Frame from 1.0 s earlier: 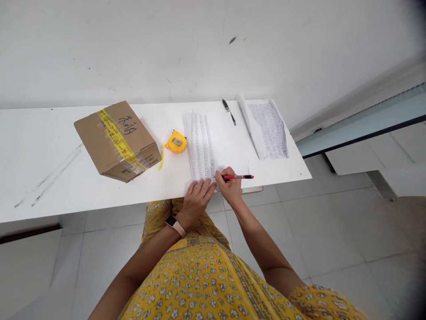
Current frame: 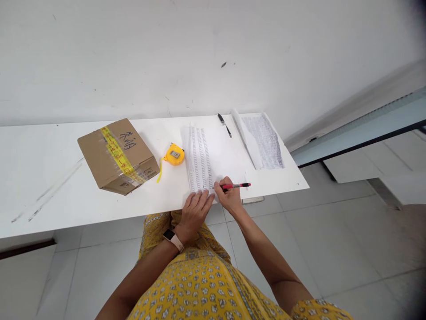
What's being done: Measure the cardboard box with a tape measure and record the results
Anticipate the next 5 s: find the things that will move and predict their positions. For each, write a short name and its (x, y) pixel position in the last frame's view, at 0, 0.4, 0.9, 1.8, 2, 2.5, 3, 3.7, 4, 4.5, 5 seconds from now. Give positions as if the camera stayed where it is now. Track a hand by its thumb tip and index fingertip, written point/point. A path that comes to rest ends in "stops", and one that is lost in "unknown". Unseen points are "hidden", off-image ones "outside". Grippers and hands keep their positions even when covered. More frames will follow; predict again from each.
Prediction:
yellow tape measure: (174, 156) (174, 156) (174, 156) (174, 156) (174, 156) (167, 160) (162, 226) (102, 255) (123, 255) (105, 284) (72, 247)
red and black pen: (234, 186) (232, 186) (233, 186) (233, 186) (233, 185) (210, 195) stops
left hand: (207, 206)/(213, 196) (207, 205)/(213, 196) (208, 205)/(213, 196) (207, 206)/(213, 196) (207, 207)/(213, 197) (204, 218)/(210, 204) (168, 226)/(154, 208) (79, 283)/(104, 230) (105, 277)/(134, 224) (104, 298)/(123, 235) (33, 247)/(84, 228)
right hand: (215, 183)/(221, 190) (214, 184)/(220, 191) (215, 183)/(221, 190) (216, 181)/(223, 190) (224, 176)/(222, 173) (166, 166)/(162, 153) (160, 229)/(153, 205) (139, 220)/(133, 211) (138, 233)/(144, 226) (113, 215)/(130, 215) (117, 127)/(130, 137)

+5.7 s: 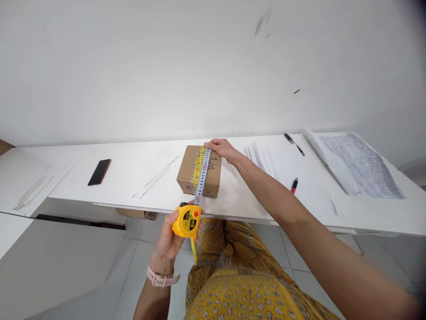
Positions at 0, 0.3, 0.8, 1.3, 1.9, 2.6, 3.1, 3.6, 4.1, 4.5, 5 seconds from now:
cardboard box with yellow tape: (200, 172) (200, 172) (200, 172) (200, 172) (200, 172) (200, 172) (200, 167) (197, 155) stops
yellow tape measure: (187, 220) (161, 214) (176, 216) (154, 168) (164, 172) (164, 221) (174, 191) (192, 180) (201, 180) (205, 184) (205, 185)
left hand: (180, 210)/(196, 205) (156, 210)/(168, 196) (172, 215)/(189, 202) (152, 159)/(163, 159) (163, 163)/(175, 162) (156, 230)/(175, 203) (171, 187)/(177, 181) (193, 180)/(194, 167) (205, 178)/(204, 168) (209, 184)/(205, 174) (208, 183)/(204, 174)
right hand: (202, 145)/(207, 150) (235, 144)/(228, 148) (264, 159)/(247, 158) (219, 172)/(214, 177) (214, 176)/(214, 178) (218, 174)/(209, 167) (205, 178)/(203, 163) (205, 130)/(202, 141) (198, 130)/(202, 137) stops

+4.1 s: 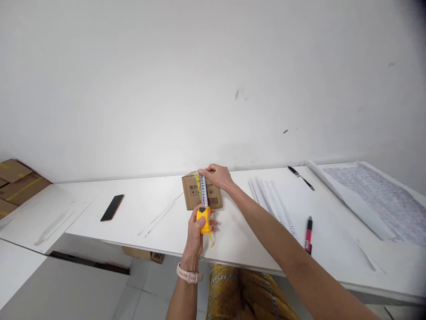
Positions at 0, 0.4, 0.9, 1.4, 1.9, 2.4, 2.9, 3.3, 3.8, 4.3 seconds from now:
yellow tape measure: (204, 219) (208, 224) (209, 224) (203, 268) (266, 288) (250, 210) (243, 205) stops
red and black pen: (308, 235) (308, 235) (308, 235) (308, 235) (308, 235) (313, 231) (363, 230) (346, 251) (354, 258) (352, 258)
left hand: (205, 218)/(206, 207) (211, 225)/(209, 212) (210, 223)/(209, 211) (205, 274)/(203, 247) (277, 307)/(258, 251) (254, 216)/(249, 196) (304, 242)/(312, 233) (304, 267)/(309, 257) (308, 269)/(311, 256) (310, 270)/(309, 253)
right hand: (200, 170)/(204, 175) (199, 171)/(204, 175) (200, 170)/(205, 175) (210, 197)/(208, 196) (290, 257)/(281, 262) (307, 221)/(312, 213) (355, 228)/(345, 216) (339, 237)/(319, 229) (311, 236)/(326, 252) (312, 238)/(327, 255)

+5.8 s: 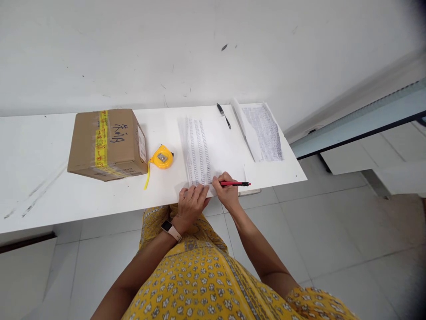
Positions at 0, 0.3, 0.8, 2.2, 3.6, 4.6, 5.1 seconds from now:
yellow tape measure: (162, 158) (162, 158) (162, 158) (162, 158) (111, 234) (112, 234) (79, 250)
red and black pen: (233, 183) (234, 183) (235, 182) (232, 166) (212, 203) stops
left hand: (209, 197)/(208, 186) (209, 197)/(208, 187) (209, 197)/(208, 186) (208, 199)/(206, 188) (77, 255)/(103, 210) (63, 251)/(100, 221) (37, 279)/(78, 232)
right hand: (214, 177)/(221, 187) (215, 177)/(222, 186) (215, 176)/(222, 186) (232, 162)/(225, 156) (84, 91)/(103, 109) (98, 119)/(108, 126) (95, 103)/(100, 114)

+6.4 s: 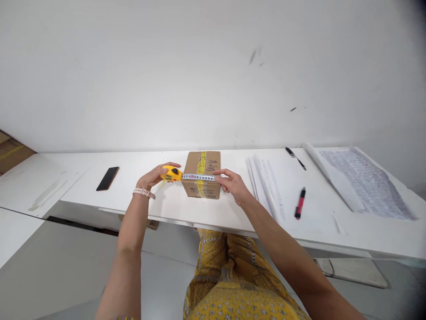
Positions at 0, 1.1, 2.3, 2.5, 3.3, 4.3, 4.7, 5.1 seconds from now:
cardboard box with yellow tape: (202, 174) (202, 174) (202, 174) (202, 174) (224, 182) (225, 177) (225, 178) (216, 184)
yellow tape measure: (171, 174) (169, 173) (168, 210) (177, 202) (221, 213) (220, 222) (217, 221) (187, 234)
left hand: (170, 170)/(180, 168) (170, 172)/(180, 168) (168, 212)/(175, 196) (176, 202)/(179, 192) (221, 213)/(223, 196) (220, 224)/(222, 207) (217, 221)/(220, 207) (178, 242)/(191, 214)
right hand: (214, 178)/(213, 175) (213, 179)/(213, 178) (226, 176)/(226, 167) (217, 191)/(224, 169) (241, 167)/(238, 163) (241, 159)/(228, 153) (241, 159)/(228, 154) (226, 183)/(218, 176)

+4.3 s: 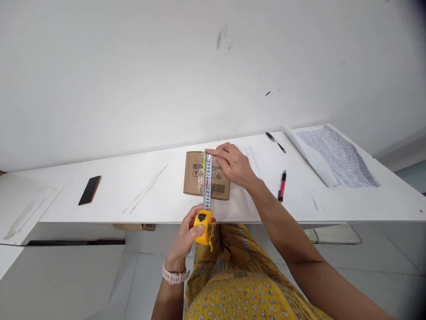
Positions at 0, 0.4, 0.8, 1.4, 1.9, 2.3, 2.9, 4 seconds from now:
cardboard box with yellow tape: (207, 175) (207, 176) (198, 184) (193, 172) stops
yellow tape measure: (203, 226) (201, 225) (170, 246) (218, 256) (237, 243) (242, 162) (259, 167) (254, 168)
red and black pen: (282, 186) (282, 186) (282, 186) (282, 186) (282, 186) (282, 181) (282, 181) (306, 206)
left hand: (204, 227)/(207, 207) (201, 224)/(205, 207) (160, 257)/(174, 221) (214, 271)/(215, 236) (238, 261)/(231, 209) (253, 176)/(237, 143) (258, 177)/(259, 162) (266, 217)/(274, 207)
right hand: (219, 156)/(205, 150) (219, 156)/(206, 152) (206, 183)/(197, 177) (270, 184)/(243, 188) (250, 215)/(239, 209) (294, 172)/(293, 170) (287, 178)/(281, 172) (275, 194)/(280, 197)

